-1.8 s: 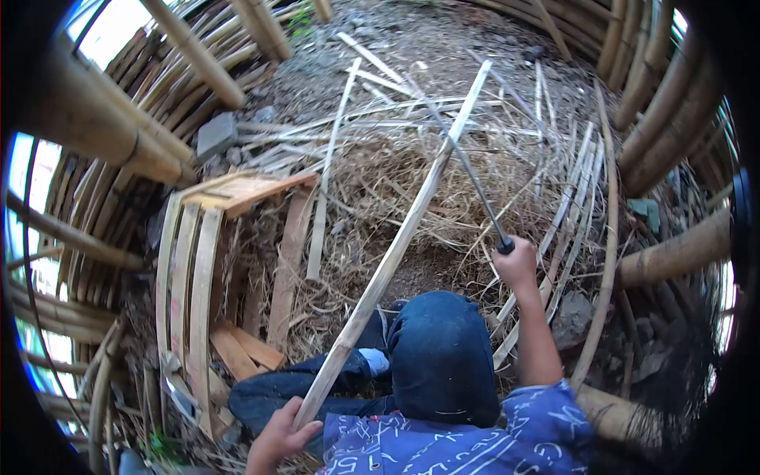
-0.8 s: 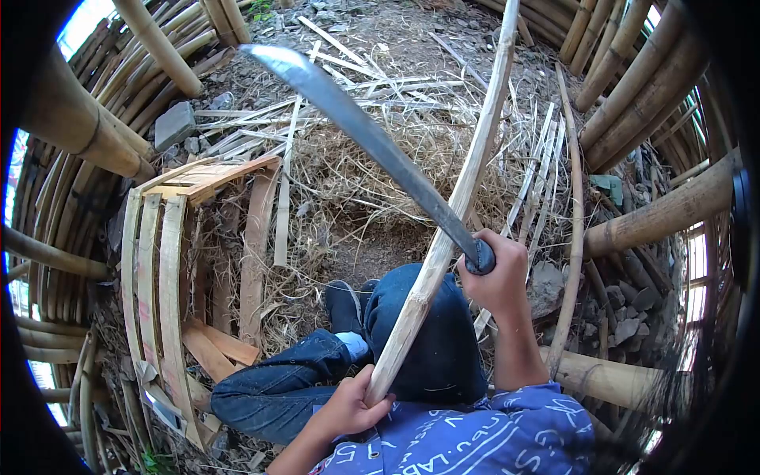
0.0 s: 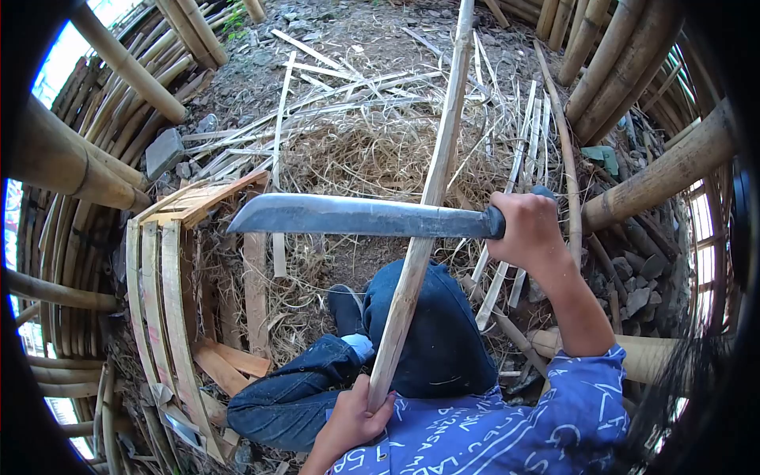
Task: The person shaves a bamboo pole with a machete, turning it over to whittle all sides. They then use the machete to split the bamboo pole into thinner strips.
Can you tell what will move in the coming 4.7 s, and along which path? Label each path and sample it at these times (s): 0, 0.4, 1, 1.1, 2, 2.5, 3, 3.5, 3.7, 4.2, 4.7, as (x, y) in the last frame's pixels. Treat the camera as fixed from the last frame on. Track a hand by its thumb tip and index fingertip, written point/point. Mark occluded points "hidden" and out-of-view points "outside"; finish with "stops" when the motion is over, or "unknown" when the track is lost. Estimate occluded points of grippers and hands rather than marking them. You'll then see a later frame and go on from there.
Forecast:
machete with dark handle: (386, 218) (406, 156) (439, 111) (432, 114) (397, 184) (418, 121) (354, 191) (399, 121) (370, 141) (358, 213) (358, 261)
long pale bamboo strip: (433, 196) (431, 214) (426, 215) (423, 216) (420, 213) (430, 211) (401, 197) (456, 180) (455, 182) (455, 190) (432, 200)
left hand: (397, 394)/(371, 391) (386, 410)/(362, 405) (354, 435)/(339, 411) (349, 437)/(335, 413) (341, 437)/(331, 410) (338, 437)/(334, 414) (343, 416)/(332, 407) (379, 387)/(381, 382) (382, 384)/(389, 384) (388, 396)/(385, 383) (369, 401)/(365, 385)
right hand: (492, 226)/(500, 215) (509, 196)/(519, 187) (526, 144)/(530, 143) (522, 153)/(526, 147) (486, 177)/(492, 178) (495, 170)/(501, 169) (439, 239)/(442, 228) (449, 243)/(451, 237) (448, 246)/(451, 231) (456, 261)/(461, 244) (452, 275)/(456, 260)

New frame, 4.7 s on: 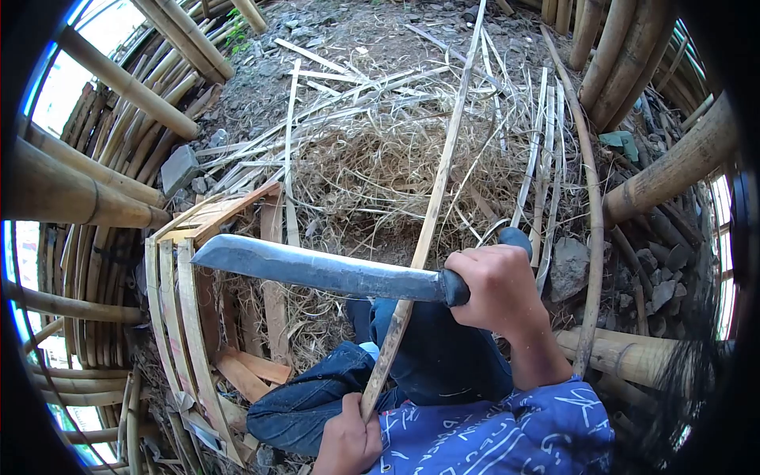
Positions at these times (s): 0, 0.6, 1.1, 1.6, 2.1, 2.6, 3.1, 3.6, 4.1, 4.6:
machete with dark handle: (356, 278) (351, 278) (438, 117) (356, 284) (387, 204) (411, 130) (446, 84) (395, 182) (532, 172) (498, 145)
long pale bamboo strip: (435, 208) (440, 205) (441, 210) (449, 196) (440, 198) (431, 195) (438, 202) (436, 201) (417, 197) (431, 191)
left hand: (371, 415)/(368, 399) (362, 416)/(357, 394) (361, 418)/(358, 393) (366, 413)/(359, 384) (363, 418)/(358, 390) (365, 419)/(361, 395) (359, 421)/(357, 400) (359, 420)/(358, 402) (364, 413)/(359, 398) (393, 428)/(382, 384)
right hand: (455, 288)/(458, 273) (455, 285)/(458, 267) (526, 174)/(529, 174) (465, 284)/(471, 268) (498, 218)/(501, 209) (504, 154)/(506, 153) (519, 126)/(523, 123) (486, 160)/(488, 161) (528, 177)/(529, 177) (473, 232)/(476, 234)

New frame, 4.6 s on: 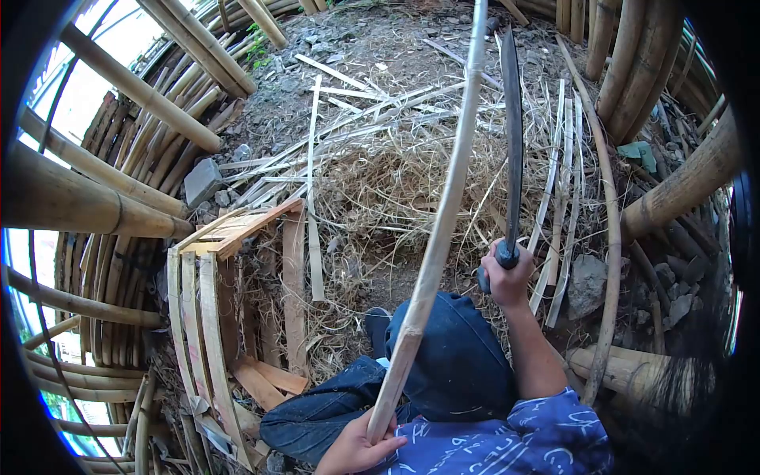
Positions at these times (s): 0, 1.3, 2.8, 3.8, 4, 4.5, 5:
machete with dark handle: (514, 166) (414, 211) (421, 188) (436, 202) (453, 117) (527, 69) (422, 177)
long pale bamboo strip: (448, 214) (453, 238) (454, 229) (472, 233) (457, 236) (466, 243) (438, 233)
left hand: (401, 442)/(393, 400) (403, 443)/(391, 423) (399, 443)/(391, 427) (377, 456)/(372, 440) (376, 454)/(373, 438) (362, 453)/(364, 435) (379, 453)/(378, 451)
right hand: (489, 254)/(492, 256) (515, 229)/(521, 220) (515, 186)/(518, 177) (526, 175)/(528, 170) (529, 146)/(533, 140) (563, 120)/(567, 118) (497, 236)/(502, 237)

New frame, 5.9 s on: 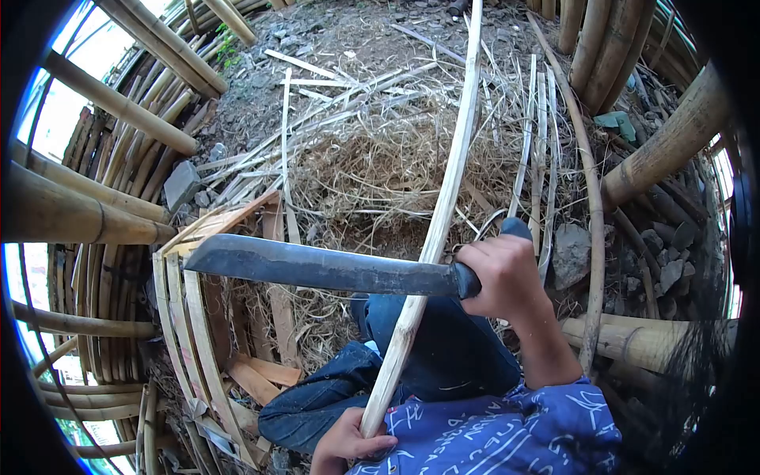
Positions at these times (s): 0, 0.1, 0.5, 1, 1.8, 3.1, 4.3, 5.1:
machete with dark handle: (356, 273) (354, 275) (341, 279) (329, 302) (354, 284) (460, 106) (351, 294) (413, 137)
long pale bamboo strip: (445, 208) (443, 209) (452, 203) (439, 206) (438, 221) (461, 219) (445, 213) (439, 228)
left hand: (395, 438)/(379, 435) (403, 435)/(386, 433) (391, 431)/(378, 403) (371, 414)/(364, 410) (375, 424)/(368, 410) (372, 438)/(369, 428) (354, 427)/(351, 413) (355, 436)/(346, 422)
right hand: (463, 284)/(466, 262) (463, 283)/(467, 264) (456, 289)/(455, 268) (435, 302)/(432, 284) (463, 276)/(470, 258) (547, 145)/(552, 141) (453, 287)/(456, 273) (497, 166)/(503, 163)

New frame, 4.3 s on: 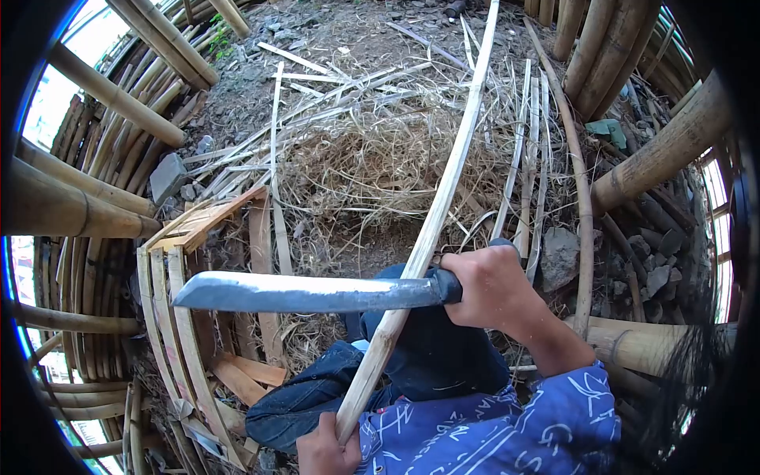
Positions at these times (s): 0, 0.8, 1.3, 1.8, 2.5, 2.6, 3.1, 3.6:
machete with dark handle: (344, 294) (409, 136) (425, 110) (386, 210) (396, 185) (435, 106) (432, 114) (435, 100)
long pale bamboo strip: (438, 214) (433, 229) (428, 227) (432, 230) (418, 225) (411, 230) (387, 232) (389, 229)
left hand: (346, 430)/(342, 415) (348, 439)/(339, 425) (343, 443)/(335, 429) (345, 441)/(334, 428) (334, 444)/(324, 432) (336, 444)/(329, 432) (319, 446)/(313, 432) (311, 450)/(305, 434)
right hand: (449, 289)/(452, 274) (493, 168)/(499, 166) (500, 144)/(505, 141) (479, 208)/(483, 197) (487, 175)/(488, 170) (507, 142)/(508, 136) (498, 137)/(502, 128) (496, 118)/(501, 113)

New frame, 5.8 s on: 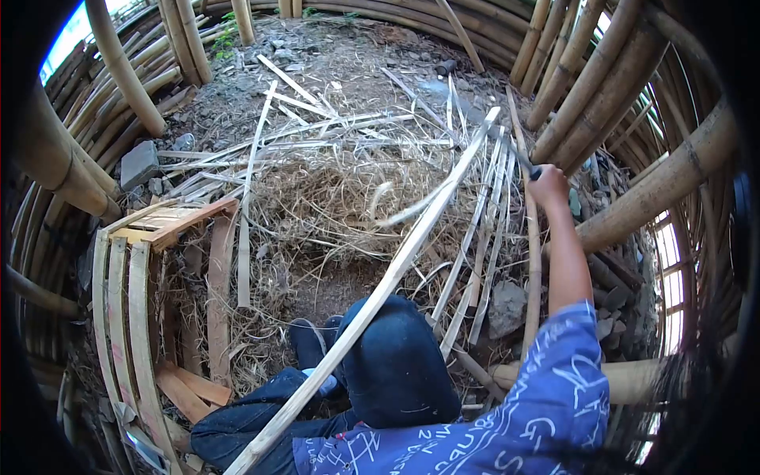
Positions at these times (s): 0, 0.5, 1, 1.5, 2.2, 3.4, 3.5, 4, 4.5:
machete with dark handle: (490, 128) (438, 176) (526, 213) (472, 209) (414, 197) (426, 185) (429, 190) (432, 188) (466, 174)
long pale bamboo strip: (386, 287) (370, 286) (407, 290) (256, 258) (147, 229) (346, 174) (344, 177) (322, 160) (341, 160)
left hand: outside outside/(199, 465) outside/(221, 474) (262, 441)/(252, 440) (263, 391)/(258, 392) (322, 403)/(310, 382) (322, 401)/(311, 383) (306, 386)/(292, 381) (320, 387)/(317, 379)
right hand: (534, 175)/(535, 175) (499, 198)/(501, 196) (526, 215)/(529, 216) (451, 268)/(453, 264) (403, 343)/(406, 329) (441, 294)/(435, 297) (437, 286)/(437, 284) (429, 293)/(427, 286) (403, 306)/(414, 298)

